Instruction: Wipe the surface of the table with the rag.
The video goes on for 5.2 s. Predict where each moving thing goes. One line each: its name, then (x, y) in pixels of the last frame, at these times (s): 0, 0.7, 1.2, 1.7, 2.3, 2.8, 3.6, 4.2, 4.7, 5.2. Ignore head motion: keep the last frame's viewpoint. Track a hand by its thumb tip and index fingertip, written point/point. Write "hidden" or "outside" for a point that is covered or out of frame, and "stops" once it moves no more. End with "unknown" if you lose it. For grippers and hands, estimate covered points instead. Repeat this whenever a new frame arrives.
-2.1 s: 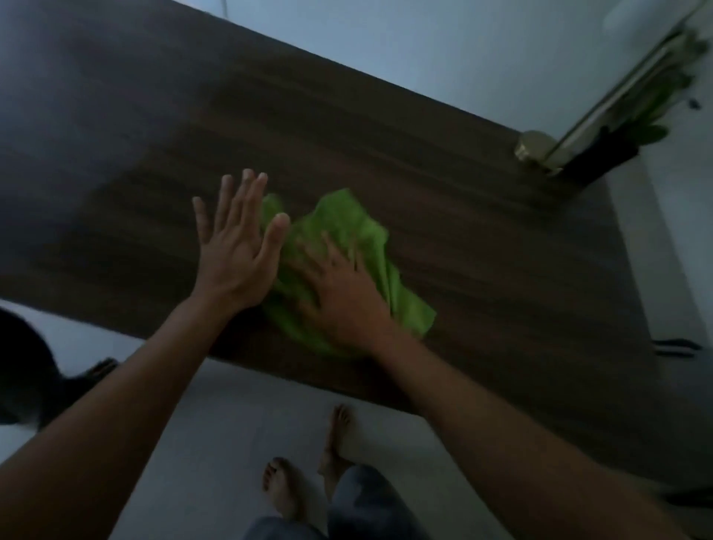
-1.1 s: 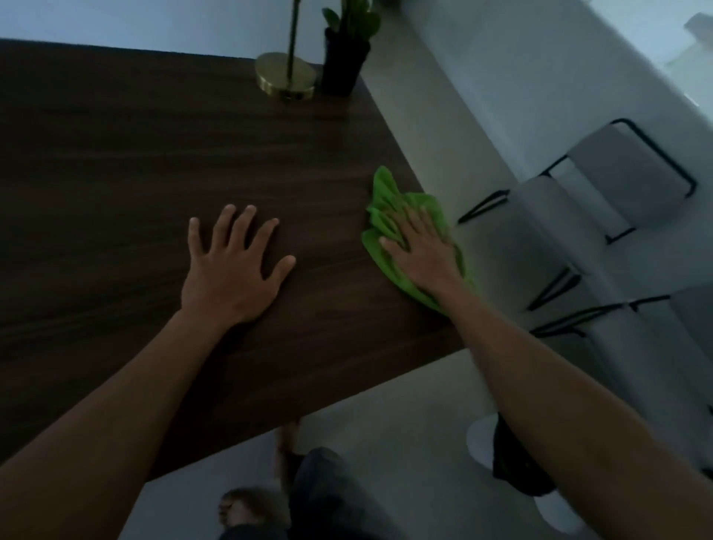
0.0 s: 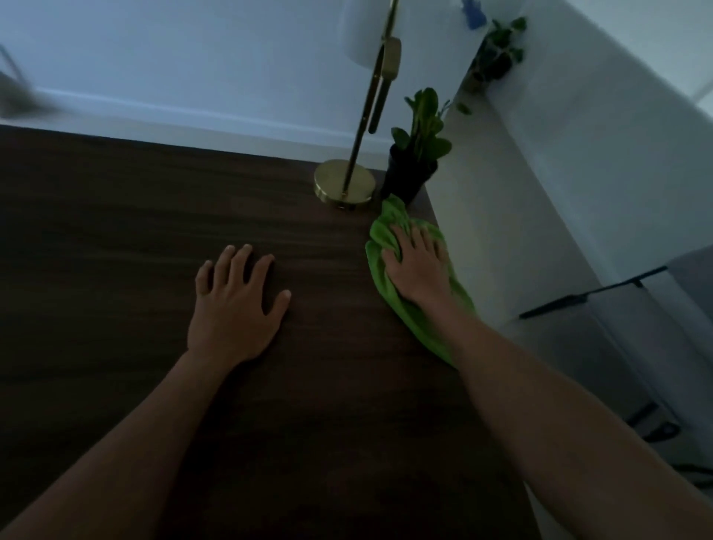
green rag: (417, 276) (314, 283) (275, 202) (269, 184) (51, 159) (26, 174) outside outside outside outside
left hand: (287, 288)/(267, 251) (219, 274)/(202, 237) (98, 300)/(75, 256) (80, 294)/(55, 244) outside outside outside outside outside outside
right hand: (386, 247)/(397, 224) (252, 286)/(258, 241) (218, 184)/(234, 159) (215, 155)/(243, 145) outside outside outside outside outside outside

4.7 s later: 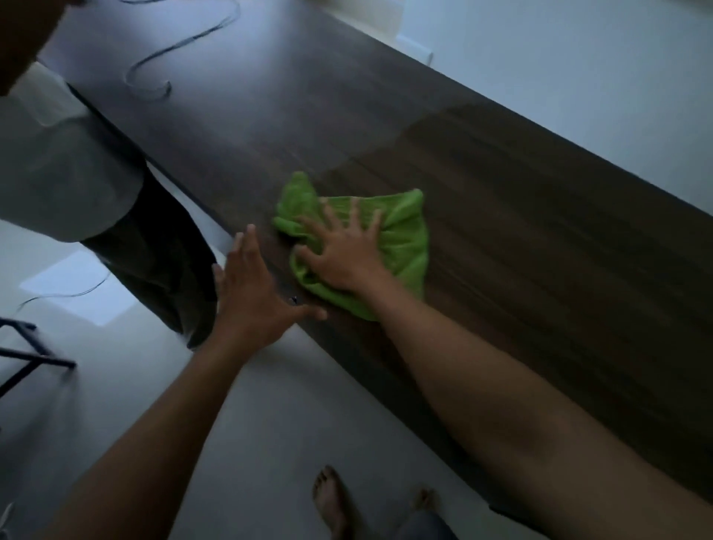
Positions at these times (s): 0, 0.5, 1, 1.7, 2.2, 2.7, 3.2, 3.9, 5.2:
green rag: (356, 245) (486, 278) (658, 399) outside outside outside outside outside outside
left hand: (329, 310)/(249, 225) (394, 325)/(381, 242) (579, 354)/(571, 311) (707, 471)/(691, 409) (702, 482)/(685, 413) (701, 473)/(688, 407) (689, 424)/(675, 379) (673, 338)/(658, 280) (679, 338)/(650, 294)
right hand: (297, 249)/(301, 217) (436, 264)/(451, 235) (611, 364)/(627, 329) outside outside outside outside (672, 306)/(680, 277) (707, 339)/outside

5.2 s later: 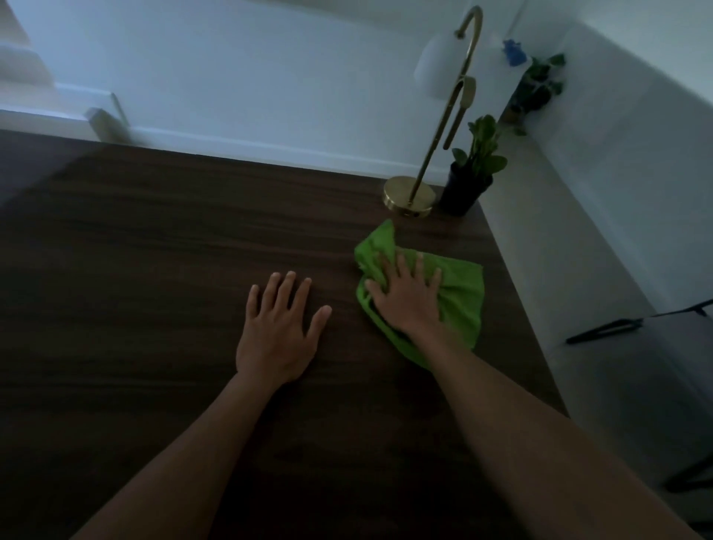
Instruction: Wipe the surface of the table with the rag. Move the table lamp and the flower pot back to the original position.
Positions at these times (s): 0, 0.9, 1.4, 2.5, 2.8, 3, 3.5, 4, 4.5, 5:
green rag: (421, 296) (417, 332) (410, 383) (422, 410) (426, 399) (399, 390) stops
brass table lamp with white shade: (448, 111) (448, 111) (448, 111) (448, 111) (448, 111) (448, 111) (448, 111) (450, 105) (410, 93) (225, 76)
left hand: (326, 308)/(307, 274) (328, 312)/(307, 275) (383, 355)/(363, 322) (393, 400)/(368, 354) (394, 381)/(367, 347) (393, 309)/(377, 280) (404, 219)/(373, 182) (419, 214)/(379, 179) (398, 208)/(345, 176) (256, 201)/(196, 169)
right hand: (368, 281)/(381, 254) (390, 331)/(395, 290) (404, 419)/(401, 364) (460, 453)/(448, 380) (477, 428)/(455, 365) (483, 326)/(481, 309) (437, 164)/(446, 153) (424, 146)/(420, 148) (382, 133)/(381, 135) (222, 121)/(218, 127)

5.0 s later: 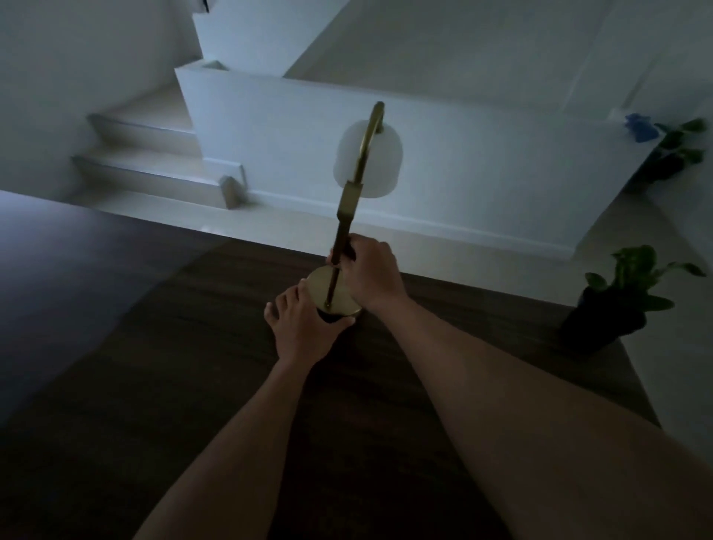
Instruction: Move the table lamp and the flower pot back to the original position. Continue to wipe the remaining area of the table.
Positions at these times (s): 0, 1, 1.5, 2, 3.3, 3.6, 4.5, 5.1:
brass table lamp with white shade: (348, 212) (305, 218) (299, 222) stops
small plant in black pot: (616, 301) (616, 301) (616, 301) (616, 301) (404, 280) (377, 280) (370, 278) (370, 278)
left hand: (354, 318)/(302, 279) (350, 323)/(290, 284) (511, 328)/(490, 303) (596, 358)/(557, 312) (398, 328)/(376, 301) (368, 324)/(356, 304) (482, 453)/(474, 456) outside
right hand: (336, 251)/(332, 255) (354, 266)/(353, 270) (578, 330)/(575, 349) (609, 344)/(640, 333) (390, 306)/(403, 296) (360, 305)/(380, 291) (549, 464)/(557, 508) outside

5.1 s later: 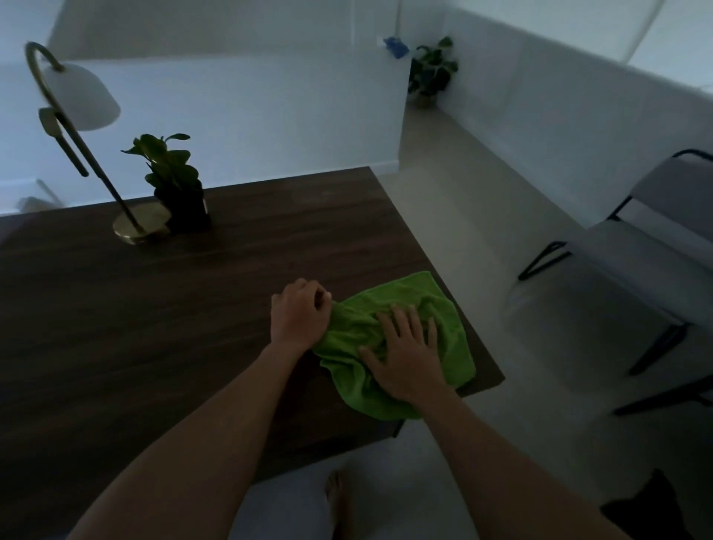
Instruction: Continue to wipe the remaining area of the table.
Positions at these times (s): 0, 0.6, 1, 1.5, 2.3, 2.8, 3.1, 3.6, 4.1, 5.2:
green rag: (396, 345) (388, 308) (375, 258) (356, 222) (326, 252) (273, 232) (339, 226) (287, 234) (375, 297) (402, 280)
left hand: (326, 293)/(323, 299) (310, 242)/(305, 240) (310, 215)/(295, 210) (309, 217)/(297, 210) (290, 240)/(270, 233) (294, 239)/(276, 231) (292, 244)/(272, 231) (292, 242)/(273, 232) (291, 242)/(273, 229) (311, 285)/(301, 271)
right hand: (360, 345)/(380, 314) (353, 263)/(366, 235) (342, 205)/(353, 186) (330, 180)/(339, 168) (318, 217)/(312, 210) (283, 204)/(271, 192) (341, 195)/(335, 183) (303, 200)/(291, 189) (365, 260)/(361, 238) (374, 254)/(384, 234)

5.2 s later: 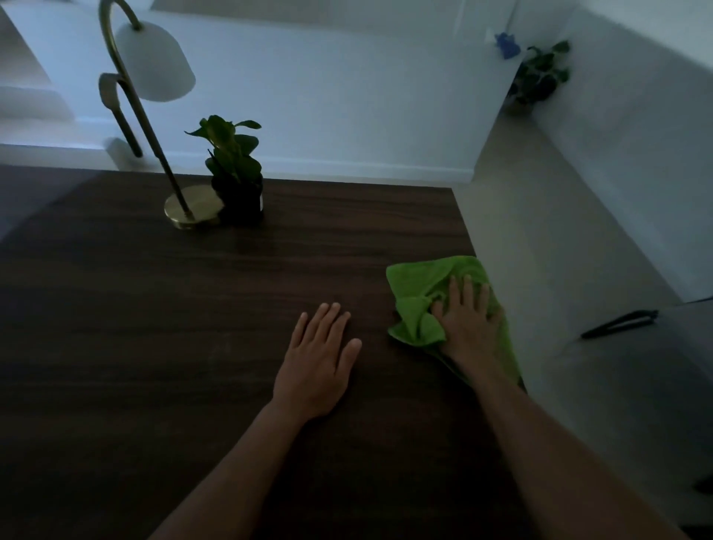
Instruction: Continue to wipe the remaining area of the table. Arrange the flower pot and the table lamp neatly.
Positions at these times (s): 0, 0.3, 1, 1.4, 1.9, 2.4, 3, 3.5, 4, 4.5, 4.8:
green rag: (451, 314) (449, 426) (486, 385) (465, 408) (414, 374) (450, 358) (445, 371) (378, 376) (402, 400) (402, 400) hidden
left hand: (357, 338)/(347, 307) (360, 341)/(344, 306) (356, 346)/(345, 315) (355, 348)/(345, 317) (355, 347)/(341, 318) (352, 388)/(337, 348) (344, 457)/(325, 401) (331, 469)/(312, 412) (286, 323)/(271, 279) (212, 231)/(200, 204) (225, 218)/(214, 193)
right hand: (437, 302)/(455, 279) (426, 438)/(414, 394) (490, 408)/(469, 367) (437, 431)/(429, 385) (364, 409)/(371, 359) (432, 369)/(444, 340) (438, 427)/(452, 382) (367, 477)/(381, 418) (308, 323)/(320, 319) (240, 192)/(265, 178) (230, 199)/(263, 176)

